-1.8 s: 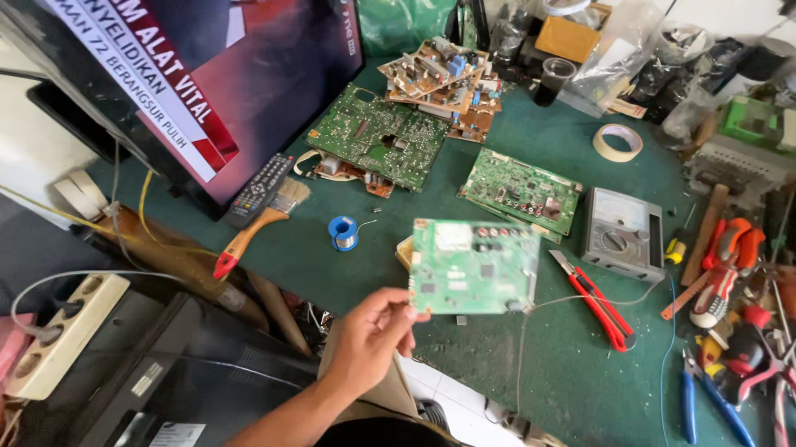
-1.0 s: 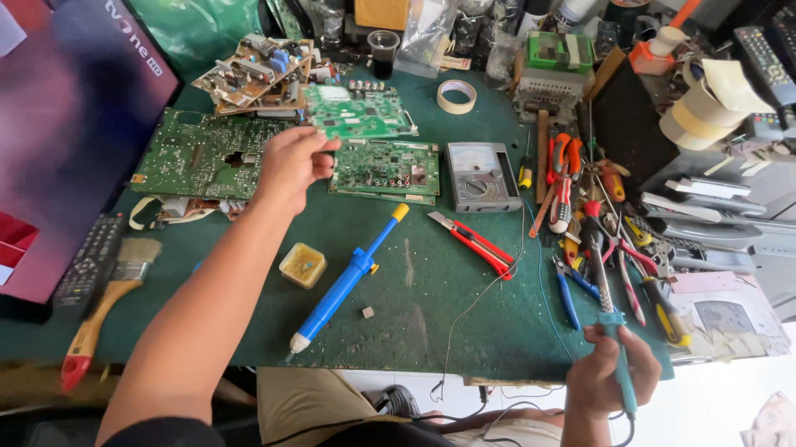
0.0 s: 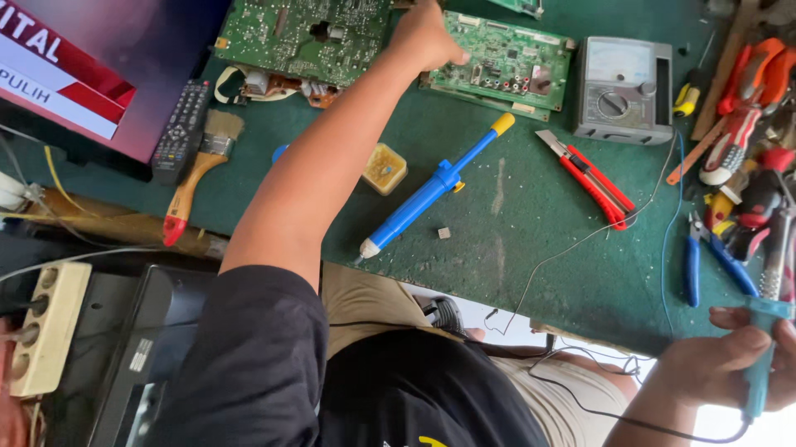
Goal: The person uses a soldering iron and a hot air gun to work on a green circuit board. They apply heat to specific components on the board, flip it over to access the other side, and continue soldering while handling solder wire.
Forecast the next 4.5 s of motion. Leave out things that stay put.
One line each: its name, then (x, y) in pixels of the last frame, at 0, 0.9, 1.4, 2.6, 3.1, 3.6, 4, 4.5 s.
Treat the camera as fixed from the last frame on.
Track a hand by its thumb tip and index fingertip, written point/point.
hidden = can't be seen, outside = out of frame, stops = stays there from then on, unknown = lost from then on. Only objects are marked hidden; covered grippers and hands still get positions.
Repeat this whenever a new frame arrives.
green circuit board with handwritten label: (500, 62) (411, 133) (499, 266) (547, 280) (554, 286) (555, 286) (551, 286) (557, 272)
teal-handled soldering iron: (770, 310) (685, 317) (629, 376) (594, 354) (592, 355) (593, 358) (592, 355) (665, 356)
small metal connector: (444, 232) (444, 232) (444, 232) hidden (492, 228) (492, 229) (488, 231) (515, 288)
left hand: (467, 53)/(438, 28) (331, 137)/(323, 130) (484, 321)/(466, 277) (440, 236)/(444, 233) (477, 229)/(502, 226) (489, 227)/(498, 226) (486, 234)/(495, 228) (510, 290)/(515, 284)
right hand: (767, 336)/(780, 328) (651, 340)/(648, 327) (638, 444)/(623, 419) (517, 369)/(568, 370) (521, 373)/(571, 373) (524, 374)/(573, 374) (516, 378)/(570, 372) (565, 386)/(633, 378)

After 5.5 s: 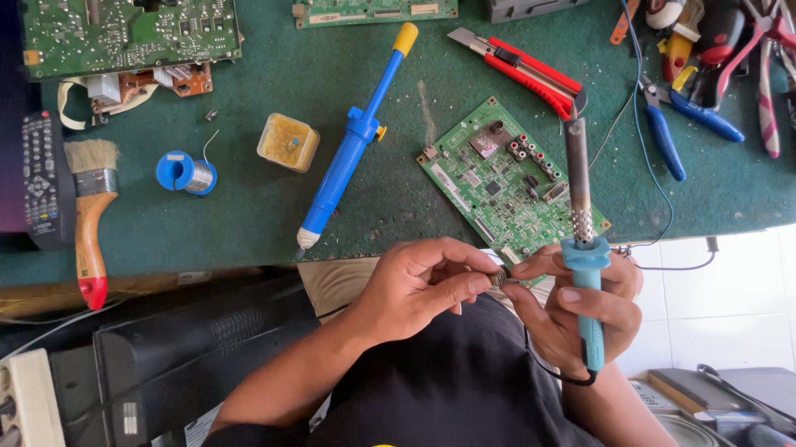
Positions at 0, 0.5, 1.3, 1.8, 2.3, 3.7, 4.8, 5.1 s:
green circuit board with handwritten label: (510, 189) (510, 189) (521, 228) (541, 240) (513, 229) (469, 160) stops
teal-handled soldering iron: (585, 256) (594, 281) (686, 277) (743, 257) (724, 192) (582, 225) (675, 283) (690, 288)
blue and yellow desoldering pump: (358, 137) (358, 137) (358, 137) (358, 137) (358, 137) (358, 137) (308, 204) (356, 260)
small metal connector: (499, 278) (447, 222) (381, 151) stops
left hand: (482, 277)/(490, 265) (392, 170)/(408, 150) (430, 217)/(433, 215) (414, 216)/(430, 222) (392, 196)/(405, 205) (439, 259)/(424, 242) (301, 230)/(343, 177) (341, 304)/(380, 244)
right hand: (507, 286)/(572, 295) (520, 311)/(572, 310) (610, 270)/(663, 299) (655, 235)/(725, 281) (623, 202)/(709, 207) (531, 249)/(561, 256) (609, 288)/(656, 312) (619, 310)/(673, 325)

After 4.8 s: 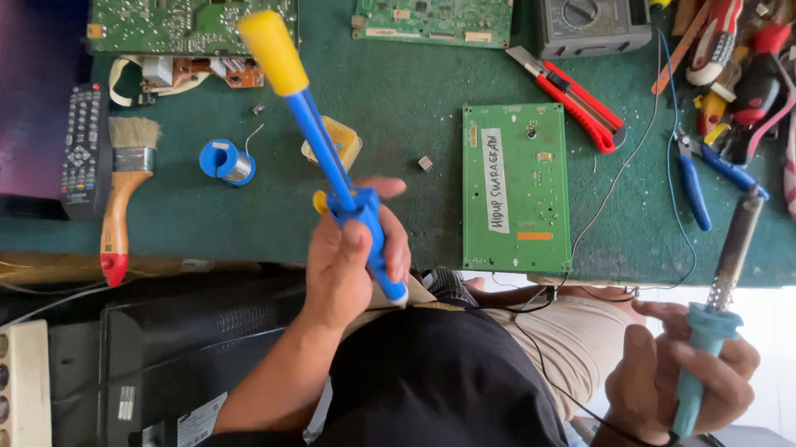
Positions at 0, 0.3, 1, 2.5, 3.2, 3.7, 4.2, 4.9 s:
green circuit board with handwritten label: (515, 187) (515, 187) (515, 187) (517, 196) (505, 159) (487, 149) stops
teal-handled soldering iron: (711, 325) (725, 332) (719, 336) (626, 284) (633, 260) (593, 334) (570, 329) (562, 324)
blue and yellow desoldering pump: (352, 205) (394, 266) (476, 353) (468, 112) (443, 80) (430, 97) (418, 173) (421, 194)
left hand: (362, 231)/(396, 183) (386, 308)/(420, 253) (482, 429)/(485, 321) (468, 137)/(471, 98) (464, 134)/(439, 74) (404, 118)/(462, 64) (400, 204)/(450, 143) (415, 234)/(457, 166)
right hand: (642, 323)/(691, 352) (651, 346)/(706, 366) (738, 439)/(708, 388) (565, 289)/(598, 306) (620, 305)/(620, 287) (606, 356)/(622, 346) (580, 346)/(591, 336) (569, 337)/(581, 329)

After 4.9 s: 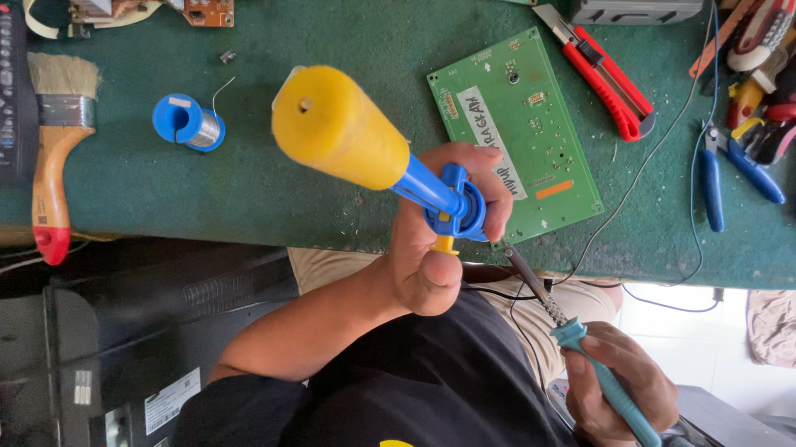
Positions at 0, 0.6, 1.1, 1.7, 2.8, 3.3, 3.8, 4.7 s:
blue and yellow desoldering pump: (445, 201) (445, 206) (438, 205) (441, 216) (443, 215) (444, 217) (452, 217) (456, 218)
left hand: (444, 261)/(491, 167) (444, 269)/(489, 169) (432, 269)/(479, 166) (441, 280)/(483, 179) (442, 282)/(483, 178) (444, 286)/(484, 177) (456, 285)/(491, 180) (458, 288)/(495, 180)

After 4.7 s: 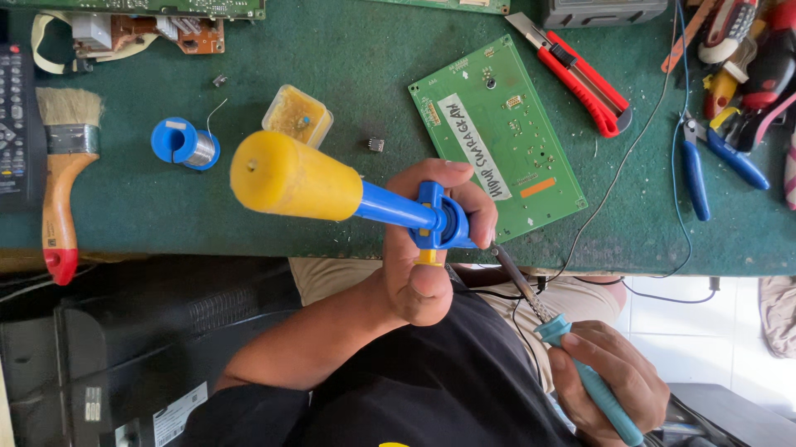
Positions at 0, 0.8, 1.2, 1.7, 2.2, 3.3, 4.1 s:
teal-handled soldering iron: (553, 329) (556, 330) (637, 341) (639, 351) (716, 332) (564, 323) (564, 326)
blue and yellow desoldering pump: (425, 216) (453, 231) (404, 196) (520, 361) (488, 285) (439, 226) (436, 227)
left hand: (428, 281)/(463, 179) (470, 287)/(494, 203) (431, 262)/(441, 164) (522, 436)/(529, 332) (484, 367)/(492, 264) (448, 288)/(470, 182) (447, 290)/(466, 183)
right hand: (555, 348)/(568, 341) (559, 351)/(572, 343) (664, 382)/(658, 358) (693, 416)/(674, 374) (724, 356)/(739, 349) (567, 341)/(581, 335) (568, 342)/(581, 335)

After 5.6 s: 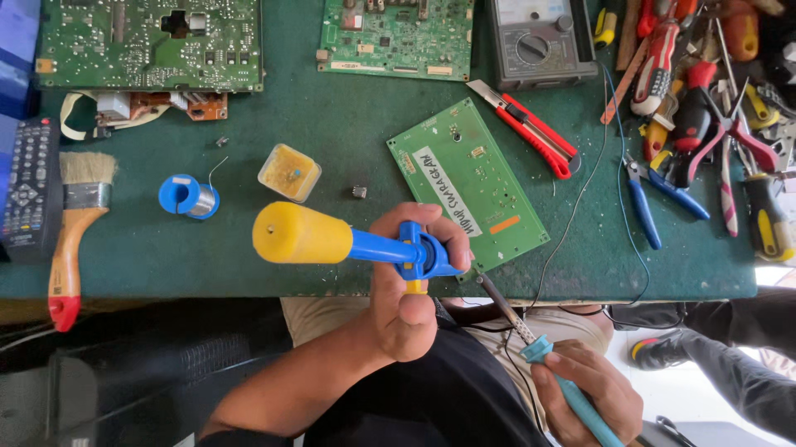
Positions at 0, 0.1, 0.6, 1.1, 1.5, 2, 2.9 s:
teal-handled soldering iron: (537, 350) (537, 349) (537, 349) (537, 349) (537, 349) (540, 349) (597, 359)
blue and yellow desoldering pump: (405, 253) (407, 252) (413, 256) (422, 259) (424, 260) (446, 272) (502, 392)
left hand: (413, 309)/(432, 217) (415, 312)/(434, 219) (421, 316)/(440, 220) (429, 318)/(446, 223) (433, 319)/(450, 226) (462, 323)/(476, 243) outside/(498, 363)
right hand: (537, 366)/(550, 359) (536, 367)/(549, 360) (535, 366)/(549, 361) (535, 365)/(549, 361) (536, 364)/(549, 361) (540, 366)/(556, 361) (646, 415)/(630, 373)

